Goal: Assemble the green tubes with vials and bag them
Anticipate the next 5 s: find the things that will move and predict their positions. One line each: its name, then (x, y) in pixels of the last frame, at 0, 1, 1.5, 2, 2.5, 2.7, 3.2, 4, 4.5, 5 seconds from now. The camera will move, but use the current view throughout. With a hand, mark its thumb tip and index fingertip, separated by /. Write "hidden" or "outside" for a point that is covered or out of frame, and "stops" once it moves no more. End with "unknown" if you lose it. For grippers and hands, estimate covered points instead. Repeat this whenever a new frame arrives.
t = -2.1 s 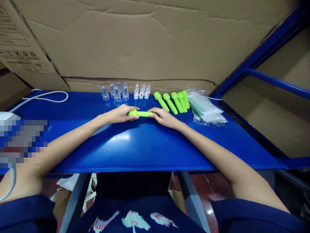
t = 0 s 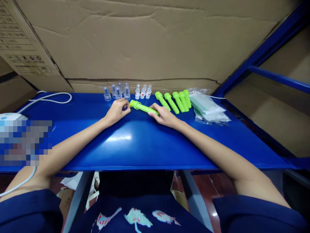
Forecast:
green plastic tube: (144, 108) (152, 108) (160, 102) (159, 98) stops
green plastic tube: (163, 101) (163, 101) (163, 101) (164, 100) (158, 96) (147, 102) (145, 108) (145, 111) (143, 109) (145, 108)
yellow plastic ring: hidden (135, 116) (129, 106) (128, 106) (127, 110) hidden hidden hidden hidden hidden
left hand: (128, 108)/(128, 110) (132, 115)/(131, 117) (127, 110)/(126, 111) (123, 106)/(123, 105) (126, 104)/(128, 100) (137, 107)/(136, 91) (135, 112)/(135, 106) (133, 115)/(135, 111) (130, 114)/(132, 108) (130, 111)/(133, 107)
right hand: (148, 113)/(149, 112) (159, 109)/(156, 107) (158, 108)/(163, 102) (166, 102)/(171, 104) (160, 103)/(163, 105) (152, 110)/(153, 108) stops

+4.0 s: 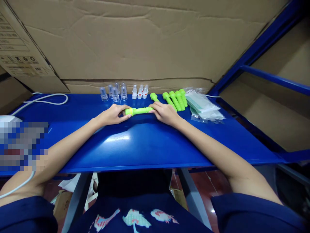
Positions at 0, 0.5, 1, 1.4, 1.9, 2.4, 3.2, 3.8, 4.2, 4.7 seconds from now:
left hand: (130, 116)/(132, 111) (127, 114)/(129, 108) (127, 111)/(130, 107) (133, 114)/(131, 112) (133, 114)/(131, 112) (132, 115)/(131, 113) (127, 112)/(130, 109) (127, 113)/(130, 107) (129, 113)/(132, 108) (131, 109)/(129, 108)
right hand: (150, 110)/(148, 107) (148, 109)/(147, 107) (149, 109)/(148, 107) (150, 108)/(147, 108) (150, 108)/(148, 108) (151, 109)/(148, 108) (146, 112)/(145, 109) (144, 116)/(144, 113) (139, 121)/(139, 117) (140, 117)/(140, 116)

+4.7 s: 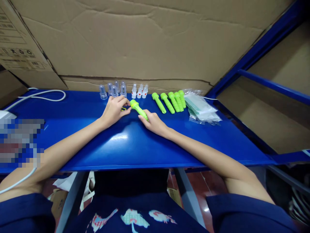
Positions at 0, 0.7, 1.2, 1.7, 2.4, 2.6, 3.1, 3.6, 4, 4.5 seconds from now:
green plastic tube: (139, 110) (138, 111) (145, 114) (156, 101) (152, 102) stops
yellow plastic ring: hidden hidden (123, 110) (123, 110) (123, 110) (128, 110) (129, 110) (130, 109) (127, 107) (123, 104)
yellow plastic ring: hidden hidden (112, 98) (123, 104) (124, 105) (124, 104) hidden hidden hidden (117, 101)
left hand: (130, 108)/(129, 107) (127, 107)/(126, 109) (114, 102)/(114, 103) (122, 105)/(121, 107) (126, 111)/(123, 112) (130, 111)/(127, 111) (130, 114)/(129, 108) (129, 109)/(128, 108) (130, 110)/(127, 108) (116, 101)/(118, 99)
right hand: (139, 117)/(139, 116) (138, 117)/(138, 116) (145, 119)/(145, 118) (156, 109)/(156, 97) (139, 111)/(138, 107) (127, 114)/(128, 114) (126, 111)/(132, 108) (129, 109)/(129, 111) (139, 98)/(138, 100) (156, 100)/(160, 101)

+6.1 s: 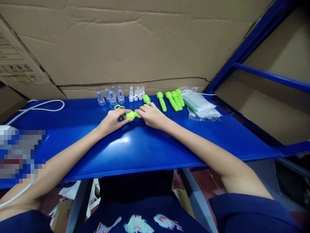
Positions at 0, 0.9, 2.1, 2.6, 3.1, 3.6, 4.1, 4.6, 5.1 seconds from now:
green plastic tube: (135, 115) (134, 113) (131, 113) (132, 114) (137, 113) (161, 98) stops
green plastic tube: (172, 101) (172, 101) (172, 101) (172, 101) (172, 101) (172, 101) (169, 99) (140, 106) (131, 117)
left hand: (133, 120)/(132, 112) (129, 117)/(131, 110) (123, 111)/(122, 112) (123, 113)/(122, 114) (118, 109)/(116, 110) (122, 110)/(116, 109) (116, 110)/(116, 106) (117, 109)/(117, 103) (131, 119)/(132, 111)
right hand: (138, 115)/(135, 113) (136, 115)/(135, 111) (132, 117)/(134, 116) (135, 116)/(134, 113) (142, 110)/(135, 109) (162, 99)/(165, 95) (169, 101)/(172, 97) (144, 107)/(143, 101) (138, 114)/(132, 111)

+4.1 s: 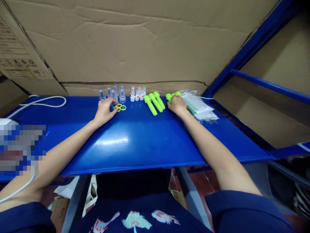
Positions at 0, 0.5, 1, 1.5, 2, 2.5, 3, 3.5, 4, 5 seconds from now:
green plastic tube: (170, 99) (145, 102) (135, 113) (135, 114) (135, 114) (133, 114) (134, 114) (133, 114) (135, 106) (138, 102)
left hand: (117, 108)/(118, 104) (119, 107)/(118, 102) (132, 118)/(133, 110) (132, 118)/(133, 112) (131, 119)/(132, 112) (127, 118)/(131, 113) (127, 117)/(131, 114) (126, 116)/(131, 114) (128, 108)/(125, 106) (128, 103)/(127, 106)
right hand: (169, 102)/(172, 99) (144, 107)/(144, 101) (139, 113)/(133, 110) (139, 113)/(134, 111) (139, 114)/(133, 111) (137, 117)/(134, 112) (136, 117)/(134, 112) (135, 117)/(133, 112) (139, 110)/(137, 105) (143, 107)/(140, 100)

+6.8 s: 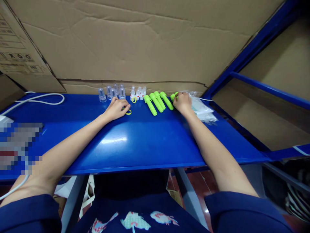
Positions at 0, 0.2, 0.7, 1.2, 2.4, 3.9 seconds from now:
green plastic tube: (173, 98) (175, 100) (146, 104) (141, 109) (138, 110) (137, 107)
left hand: (130, 106)/(128, 110) (130, 107)/(129, 111) (136, 108)/(134, 94) (137, 112)/(137, 107) (132, 113)/(134, 109) (132, 108)/(130, 106)
right hand: (175, 98)/(175, 97) (174, 102)/(178, 99) (148, 105)/(146, 101) (144, 110)/(140, 107) (141, 113)/(138, 111) (140, 111)/(139, 110)

